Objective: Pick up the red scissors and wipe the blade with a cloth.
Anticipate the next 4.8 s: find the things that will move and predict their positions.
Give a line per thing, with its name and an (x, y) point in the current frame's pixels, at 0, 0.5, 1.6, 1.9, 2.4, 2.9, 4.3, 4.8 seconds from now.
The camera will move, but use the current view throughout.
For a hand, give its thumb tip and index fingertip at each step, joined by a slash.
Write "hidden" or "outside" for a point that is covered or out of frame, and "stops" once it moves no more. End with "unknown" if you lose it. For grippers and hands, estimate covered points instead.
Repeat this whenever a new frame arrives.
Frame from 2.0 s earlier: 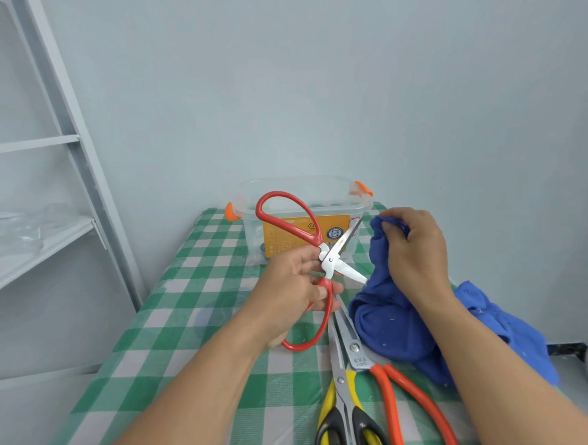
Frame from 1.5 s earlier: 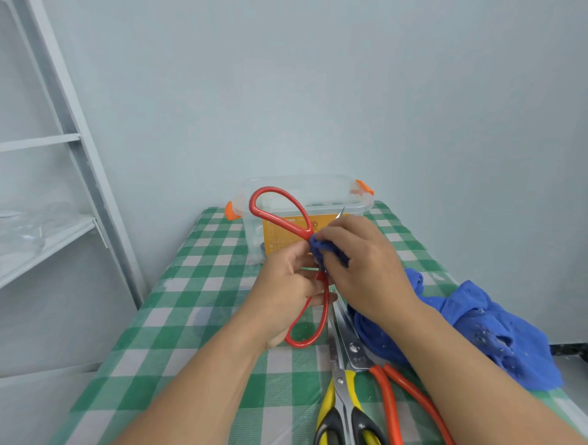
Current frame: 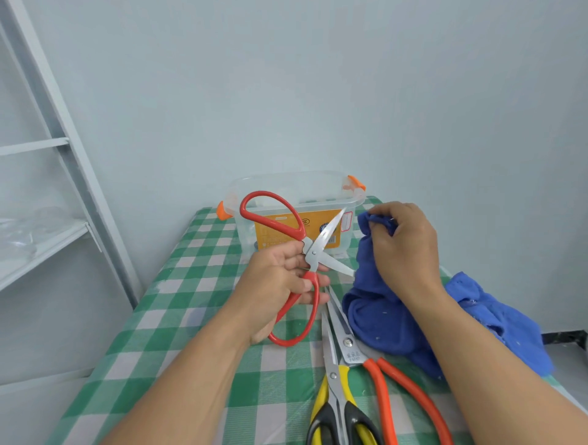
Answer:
red-handled scissors: (312, 254) (295, 239) (303, 241) (307, 244) (309, 246) (319, 237) (321, 239) (313, 243)
blue cloth: (397, 317) (395, 310) (391, 317) (392, 323) (385, 324) (383, 320) (382, 327) (383, 328)
left hand: (307, 288)/(326, 251) (315, 274)/(314, 234) (318, 256)/(329, 252) (324, 255)/(334, 261) (321, 253)/(332, 256) (329, 252)/(336, 249) (330, 253)/(348, 255) (325, 251)/(336, 265)
right hand: (379, 220)/(367, 215) (381, 225)/(372, 209) (359, 236)/(353, 210) (353, 233)/(341, 217) (335, 235)/(336, 216) (344, 224)/(341, 217) (323, 241)/(318, 244) (335, 231)/(333, 235)

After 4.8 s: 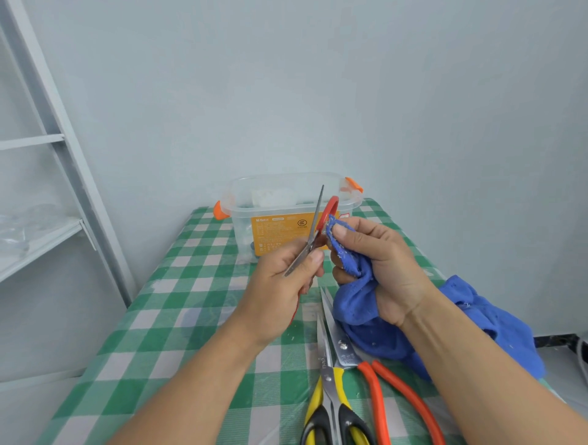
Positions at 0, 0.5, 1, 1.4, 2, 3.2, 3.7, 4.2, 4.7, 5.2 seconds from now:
red-handled scissors: (310, 245) (319, 245) (313, 244) (319, 242) (294, 238) (301, 250) (299, 258) (306, 262) (304, 265) (305, 267)
blue cloth: (379, 330) (377, 332) (369, 334) (371, 333) (381, 323) (397, 325) (396, 328) (398, 329) (395, 337) (398, 337)
left hand: (322, 253)/(332, 267) (326, 257)/(344, 255) (326, 253)/(346, 246) (325, 251)/(340, 260) (305, 251)/(324, 252) (290, 239)/(300, 257) (290, 243)/(288, 265) (297, 247)/(296, 271) (299, 251)/(294, 280) (299, 252)/(297, 278)
right hand: (332, 233)/(330, 238) (320, 238)/(326, 241) (318, 241)/(320, 240) (326, 232)/(337, 240) (346, 217)/(348, 218) (332, 249)/(339, 259) (320, 263)/(326, 253) (314, 266)/(332, 274) (297, 280)/(339, 278) (302, 276)/(338, 280)

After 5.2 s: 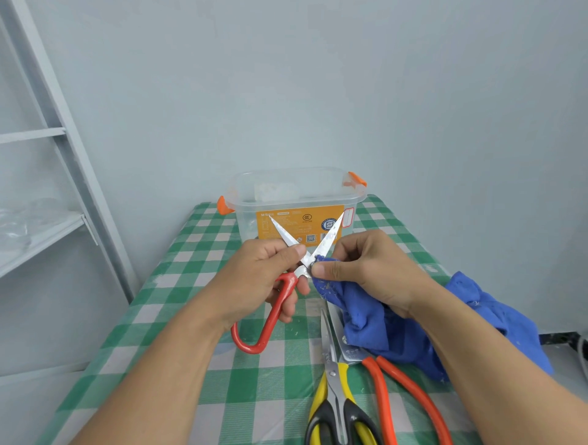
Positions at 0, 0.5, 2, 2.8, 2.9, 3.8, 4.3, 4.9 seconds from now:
red-handled scissors: (311, 261) (313, 265) (311, 266) (311, 263) (309, 265) (305, 248) (305, 248) (301, 238)
blue cloth: (404, 332) (403, 334) (398, 337) (394, 338) (395, 337) (396, 326) (425, 308) (391, 323)
left hand: (304, 246)/(302, 273) (304, 246)/(300, 272) (303, 249)/(300, 274) (305, 249)/(302, 276) (302, 249)/(298, 276) (292, 232)/(296, 259) (299, 235)/(305, 259) (284, 224)/(297, 245)
right hand: (307, 271)/(344, 275) (311, 281)/(339, 282) (309, 269)/(340, 281) (308, 263)/(346, 280) (309, 267)/(340, 282) (340, 239)/(331, 232) (309, 251)/(319, 250) (336, 229)/(344, 234)

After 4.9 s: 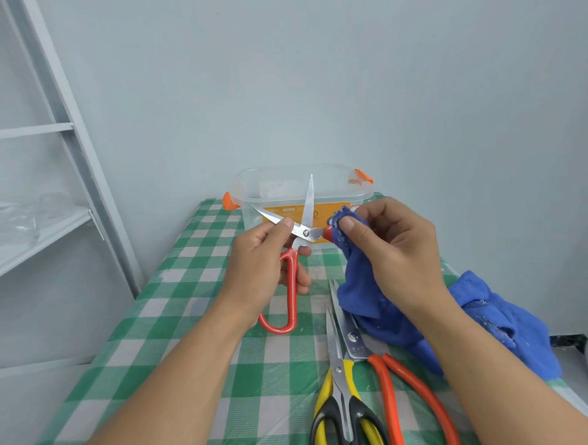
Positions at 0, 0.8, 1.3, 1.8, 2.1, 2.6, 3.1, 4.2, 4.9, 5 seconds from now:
red-handled scissors: (305, 233) (307, 222) (321, 228) (328, 227) (328, 227) (335, 225) (334, 226) (326, 227) (330, 234) (330, 235)
blue cloth: (395, 319) (432, 304) (436, 302) (445, 298) (445, 298) (444, 296) (445, 297) (442, 291) (445, 297) (443, 297)
left hand: (289, 219)/(301, 240) (284, 217)/(292, 220) (303, 222)/(311, 220) (305, 221)/(314, 223) (306, 224)/(315, 222) (313, 222)/(322, 223) (310, 221)/(315, 226) (305, 223)/(314, 226) (310, 228)/(319, 227) (311, 229)/(322, 224)
right hand: (341, 224)/(349, 230) (316, 241)/(315, 240) (309, 247)/(307, 254) (318, 250)/(314, 246) (317, 244)/(310, 240) (315, 247)/(305, 241) (326, 241)/(323, 245) (317, 243)/(319, 248) (313, 252)/(310, 252) (309, 254)/(304, 250)

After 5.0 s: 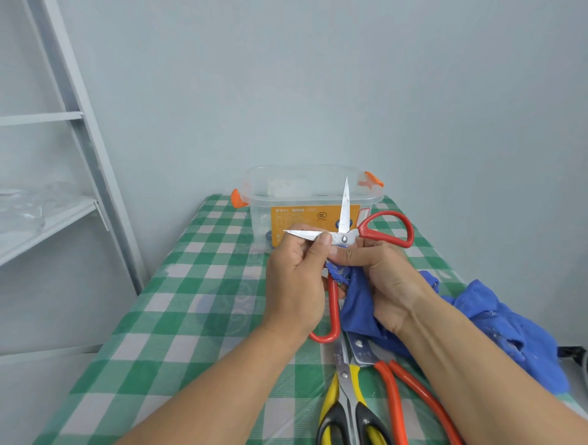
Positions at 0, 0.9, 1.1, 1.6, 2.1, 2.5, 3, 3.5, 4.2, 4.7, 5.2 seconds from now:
red-handled scissors: (343, 239) (325, 225) (322, 224) (331, 231) (338, 236) (321, 228) (327, 232) (326, 238) (320, 243) (326, 243) (329, 249)
blue cloth: (457, 307) (458, 308) (453, 309) (445, 312) (447, 313) (466, 313) (451, 313) (412, 341) (412, 330) (452, 312) (414, 328)
left hand: (324, 232)/(334, 227) (304, 221)/(312, 227) (300, 217)/(310, 226) (311, 217)/(321, 235) (325, 221)/(332, 242) (299, 214)/(311, 226) (312, 217)/(318, 238) (307, 220)/(315, 233) (304, 223)/(314, 232) (311, 227)/(322, 237) (325, 244)/(325, 243)
right hand: (321, 257)/(314, 253) (342, 246)/(349, 253) (337, 239)/(342, 242) (323, 240)/(333, 248) (321, 243)/(340, 257) (355, 242)/(365, 247) (328, 244)/(338, 243) (353, 247)/(370, 251) (349, 241)/(352, 233) (329, 237)/(337, 242) (368, 219)/(374, 222)

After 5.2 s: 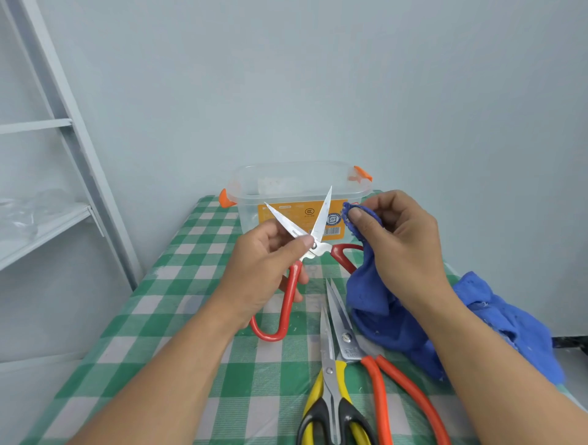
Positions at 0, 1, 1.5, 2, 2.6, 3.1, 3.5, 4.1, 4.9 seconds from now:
red-handled scissors: (313, 245) (319, 249) (316, 248) (314, 250) (317, 252) (317, 252) (319, 258) (316, 258) (311, 257)
blue cloth: (400, 321) (443, 305) (405, 324) (444, 299) (449, 305) (450, 303) (449, 304) (444, 302) (402, 326)
left hand: (309, 240)/(309, 239) (318, 258)/(315, 253) (312, 246)/(307, 235) (307, 238)/(308, 238) (310, 243)/(303, 232) (317, 259)/(308, 239) (318, 266)/(307, 244) (313, 268)/(307, 245) (310, 259)/(301, 244)
right hand: (352, 213)/(357, 215) (327, 224)/(333, 229) (336, 232)/(336, 230) (316, 233)/(342, 260) (341, 214)/(349, 252) (325, 242)/(343, 253) (316, 240)/(342, 253) (314, 239)/(342, 258) (329, 236)/(337, 241)

